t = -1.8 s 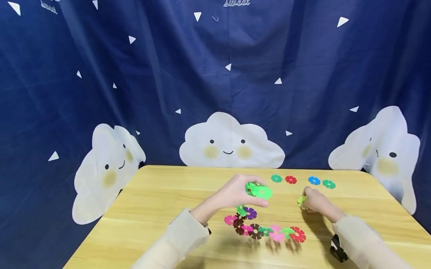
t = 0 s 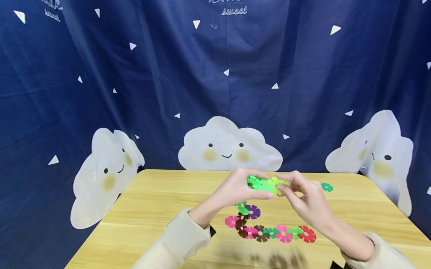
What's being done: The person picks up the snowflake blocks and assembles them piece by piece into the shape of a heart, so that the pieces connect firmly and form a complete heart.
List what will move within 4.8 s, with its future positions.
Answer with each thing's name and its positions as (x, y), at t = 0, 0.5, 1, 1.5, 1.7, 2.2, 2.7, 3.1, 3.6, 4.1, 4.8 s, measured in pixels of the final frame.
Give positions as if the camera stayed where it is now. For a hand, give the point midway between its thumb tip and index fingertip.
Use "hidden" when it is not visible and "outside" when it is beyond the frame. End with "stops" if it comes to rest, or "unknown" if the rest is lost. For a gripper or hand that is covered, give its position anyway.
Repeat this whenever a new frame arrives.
multicolored snowflake block chain: (251, 212) (241, 209) (248, 208) (254, 208) (253, 210) (252, 211) (249, 209) (237, 206) (233, 211) (232, 214) (235, 215)
yellow snowflake block: (275, 185) (268, 182) (271, 177) (275, 177) (273, 178) (270, 180) (262, 179) (249, 177) (245, 181) (246, 185) (249, 187)
red snowflake block: (289, 181) (289, 181) (289, 181) (289, 181) (289, 181) (289, 181) (289, 181) (289, 181) (289, 181) (290, 188) (293, 198)
left hand: (272, 189) (261, 185) (263, 181) (267, 174) (268, 166) (270, 174) (264, 175) (250, 174) (245, 177) (246, 182) (249, 184)
right hand: (277, 183) (267, 178) (273, 178) (278, 178) (276, 180) (272, 181) (271, 180) (291, 173) (291, 186) (289, 192) (293, 201)

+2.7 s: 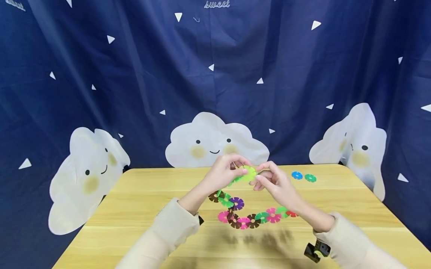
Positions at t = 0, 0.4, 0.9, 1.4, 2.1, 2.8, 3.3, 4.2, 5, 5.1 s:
multicolored snowflake block chain: (236, 204) (224, 203) (220, 208) (219, 210) (223, 211) (225, 209) (228, 205) (230, 205) (231, 207) (232, 208)
yellow snowflake block: (248, 174) (236, 173) (232, 177) (232, 181) (235, 183) (238, 185) (244, 184) stops
red snowflake block: hidden (275, 175) (275, 175) (276, 181) (279, 191) (264, 179) (255, 181) stops
left hand: (250, 170) (236, 169) (231, 173) (232, 178) (235, 180) (239, 182) (243, 181) stops
right hand: (257, 175) (277, 167) (277, 179) (275, 186) (279, 194) (260, 175) (251, 176) stops

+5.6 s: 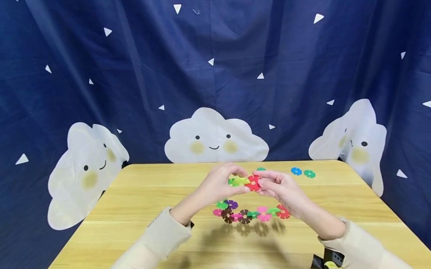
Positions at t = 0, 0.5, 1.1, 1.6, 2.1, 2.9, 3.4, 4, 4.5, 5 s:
multicolored snowflake block chain: (230, 205) (226, 204) (213, 202) (210, 206) (212, 205) (214, 207) (215, 206) (217, 206) (221, 207) (225, 207)
yellow snowflake block: (240, 181) (237, 177) (225, 176) (225, 182) (226, 182) (228, 184) (228, 182) (228, 180) (231, 179) (234, 179)
red snowflake block: (253, 183) (247, 178) (235, 177) (234, 184) (236, 184) (238, 185) (238, 184) (240, 181) (241, 179) (244, 177)
green snowflake block: (261, 169) (261, 169) (261, 169) (261, 169) (259, 175) (256, 194) (262, 172) (253, 176) (255, 177) (259, 175)
left hand: (248, 183) (251, 181) (238, 180) (238, 187) (239, 186) (241, 188) (242, 187) (243, 183) (247, 180) (250, 180)
right hand: (254, 178) (256, 170) (277, 168) (261, 176) (259, 187) (256, 199) (259, 179) (254, 174) stops

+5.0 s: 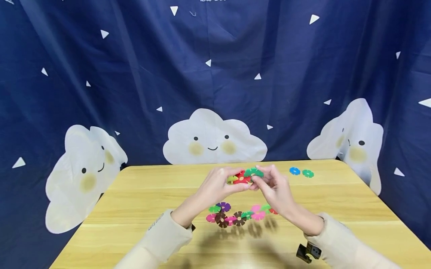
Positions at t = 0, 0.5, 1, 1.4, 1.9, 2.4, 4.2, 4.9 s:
multicolored snowflake block chain: (223, 208) (225, 213) (232, 211) (231, 211) (230, 212) (225, 209) (219, 208) (221, 208)
green snowflake block: (254, 175) (252, 173) (254, 172) (254, 171) (255, 172) (251, 171) (245, 171) (247, 173)
green snowflake block: (308, 173) (308, 173) (308, 173) (308, 173) (308, 173) (308, 173) (299, 189) (272, 167)
left hand: (248, 180) (246, 179) (248, 176) (247, 163) (253, 168) (250, 167) (244, 168) (246, 169)
right hand: (253, 176) (253, 173) (257, 173) (257, 172) (256, 172) (264, 172) (299, 192) (271, 166)

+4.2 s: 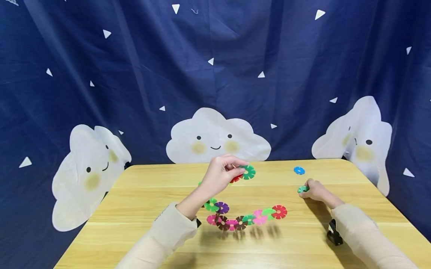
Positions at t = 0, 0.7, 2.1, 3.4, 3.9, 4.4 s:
multicolored snowflake block chain: (222, 208) (223, 209) (222, 207) (229, 205) (233, 203) (230, 208)
red snowflake block: (236, 178) (237, 180) (241, 181) (246, 180) (248, 176) (244, 174)
green snowflake block: (303, 190) (275, 168) (264, 170) (265, 172) (263, 171) (259, 169)
left hand: (246, 168) (248, 170) (251, 172) (255, 170) (264, 170) (261, 171)
right hand: (304, 193) (274, 166) (264, 167) (268, 167) (264, 166) (268, 158)

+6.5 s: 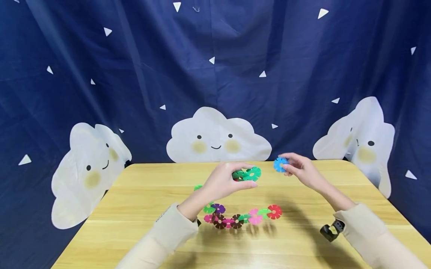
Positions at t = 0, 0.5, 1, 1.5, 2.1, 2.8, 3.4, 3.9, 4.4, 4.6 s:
multicolored snowflake block chain: (218, 210) (216, 210) (218, 213) (211, 199) (226, 148) (225, 117) (211, 112) (215, 108) (211, 111) (206, 115)
yellow snowflake block: hidden hidden hidden hidden (257, 137) (271, 120) (255, 124) (260, 131) (257, 129) (256, 127)
red snowflake block: (238, 177) (240, 179) hidden hidden (267, 146) (278, 133) (258, 139) (259, 146) (258, 144) (259, 142)
green snowflake block: (240, 175) (242, 176) (241, 173) (250, 180) (278, 152) (282, 145) (259, 152) (258, 162) (257, 158) (258, 157)
green snowflake block: (253, 174) (254, 176) (253, 172) (261, 183) (287, 161) (288, 159) (261, 167) (256, 176) (254, 173) (257, 171)
blue snowflake block: (281, 165) (269, 170) (264, 168) (273, 183) (297, 167) (291, 168) (263, 178) (255, 189) (252, 181) (255, 180)
left hand: (255, 176) (257, 178) (257, 173) (265, 189) (238, 164) (224, 166) (232, 169) stops
right hand: (280, 164) (268, 168) (263, 167) (263, 185) (286, 165) (285, 161) (260, 173) (249, 189) (247, 182) (251, 182)

